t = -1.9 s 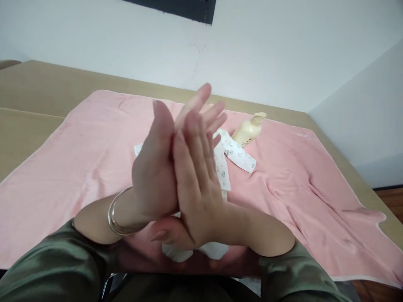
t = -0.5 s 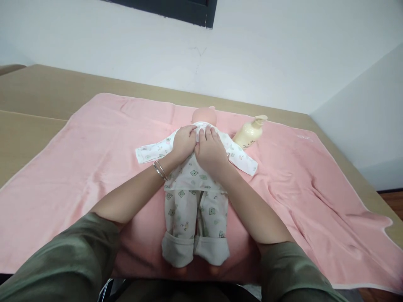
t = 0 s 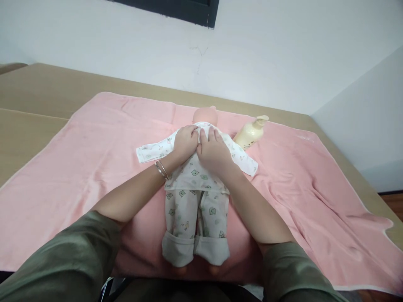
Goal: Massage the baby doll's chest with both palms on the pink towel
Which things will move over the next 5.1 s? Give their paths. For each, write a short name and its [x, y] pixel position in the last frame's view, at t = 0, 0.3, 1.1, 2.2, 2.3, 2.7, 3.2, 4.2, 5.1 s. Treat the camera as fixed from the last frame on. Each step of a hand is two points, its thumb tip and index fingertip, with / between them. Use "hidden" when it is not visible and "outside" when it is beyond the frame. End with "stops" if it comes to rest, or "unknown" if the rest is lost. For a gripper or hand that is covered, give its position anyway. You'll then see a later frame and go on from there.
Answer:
left hand: [194, 131]/[201, 129] [194, 129]/[200, 127] [200, 134]/[200, 130] [200, 133]/[198, 138] [201, 136]/[199, 139] [199, 135]/[200, 138] [200, 133]/[199, 129] [202, 142]/[203, 136] [198, 136]/[198, 140]
right hand: [200, 141]/[204, 128] [206, 132]/[212, 124] [206, 132]/[214, 130] [206, 136]/[210, 137] [206, 134]/[210, 135] [206, 135]/[210, 134] [206, 134]/[213, 131] [206, 132]/[211, 132] [206, 132]/[209, 132]

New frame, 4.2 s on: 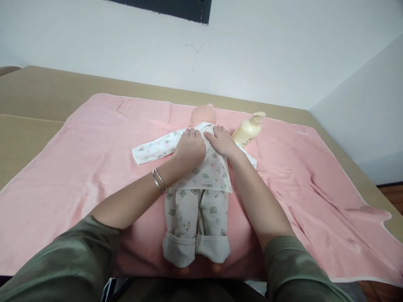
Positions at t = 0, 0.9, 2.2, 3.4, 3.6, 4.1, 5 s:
left hand: [200, 141]/[201, 135] [196, 135]/[196, 139] [195, 131]/[195, 136] [197, 138]/[198, 139] [193, 130]/[195, 134] [199, 138]/[201, 134] [195, 128]/[196, 127]
right hand: [204, 131]/[209, 130] [204, 131]/[207, 131] [202, 134]/[207, 129] [202, 140]/[208, 131] [201, 144]/[202, 133] [205, 133]/[210, 126] [201, 129]/[202, 118]

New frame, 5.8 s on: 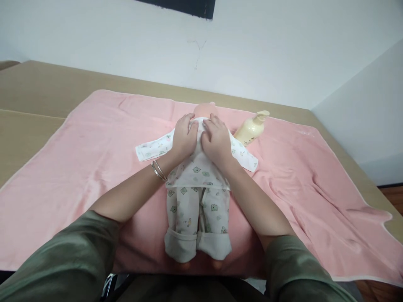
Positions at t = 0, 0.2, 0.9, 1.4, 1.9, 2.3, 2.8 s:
left hand: [195, 120]/[197, 114] [194, 121]/[196, 115] [191, 114]/[195, 111] [232, 108]/[245, 104] [235, 98]/[249, 108] [211, 111]/[225, 112] [216, 114]/[234, 113]
right hand: [205, 132]/[200, 121] [205, 131]/[201, 122] [200, 135]/[194, 127] [264, 99]/[263, 85] [242, 104]/[244, 105] [244, 102]/[244, 109] [240, 108]/[246, 105]

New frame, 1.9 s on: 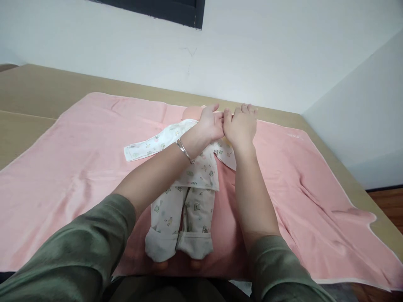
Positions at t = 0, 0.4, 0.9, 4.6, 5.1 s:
left hand: [219, 100]/[234, 110] [194, 112]/[209, 113] [195, 113]/[215, 114] unknown
right hand: [226, 106]/[230, 107] [228, 104]/[230, 111] [224, 110]/[232, 108] [91, 195]/[124, 125] [123, 170]/[136, 113]

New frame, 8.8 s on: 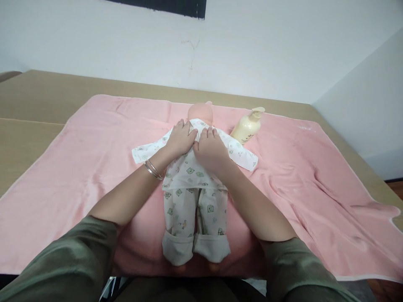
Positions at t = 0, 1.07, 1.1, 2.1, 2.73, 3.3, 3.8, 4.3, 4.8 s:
left hand: [194, 128]/[194, 126] [195, 130]/[194, 134] [195, 130]/[194, 134] [199, 140]/[198, 132] [196, 135]/[196, 135] [194, 129]/[195, 134] [195, 129]/[194, 132] [195, 137]/[197, 141] [198, 139]/[196, 136]
right hand: [196, 140]/[204, 128] [202, 130]/[209, 124] [202, 130]/[209, 124] [206, 129]/[206, 127] [203, 131]/[205, 130] [199, 137]/[208, 128] [202, 131]/[207, 125] [203, 132]/[207, 131] [205, 129]/[206, 132]

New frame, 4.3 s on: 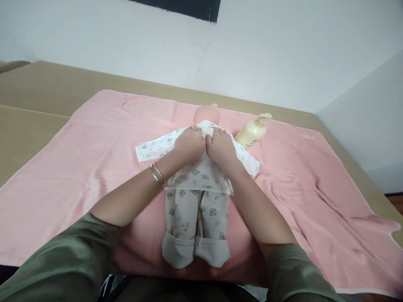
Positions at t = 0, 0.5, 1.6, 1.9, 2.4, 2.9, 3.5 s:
left hand: [200, 138]/[201, 142] [203, 141]/[201, 137] [199, 130]/[200, 136] [199, 128]/[199, 136] [202, 123]/[207, 118] [206, 124]/[214, 117] [207, 107]/[215, 107]
right hand: [208, 134]/[212, 133] [210, 131]/[211, 134] [207, 133]/[210, 130] [206, 136]/[206, 129] [206, 131]/[205, 123] [199, 136]/[200, 124] [233, 118]/[228, 104]

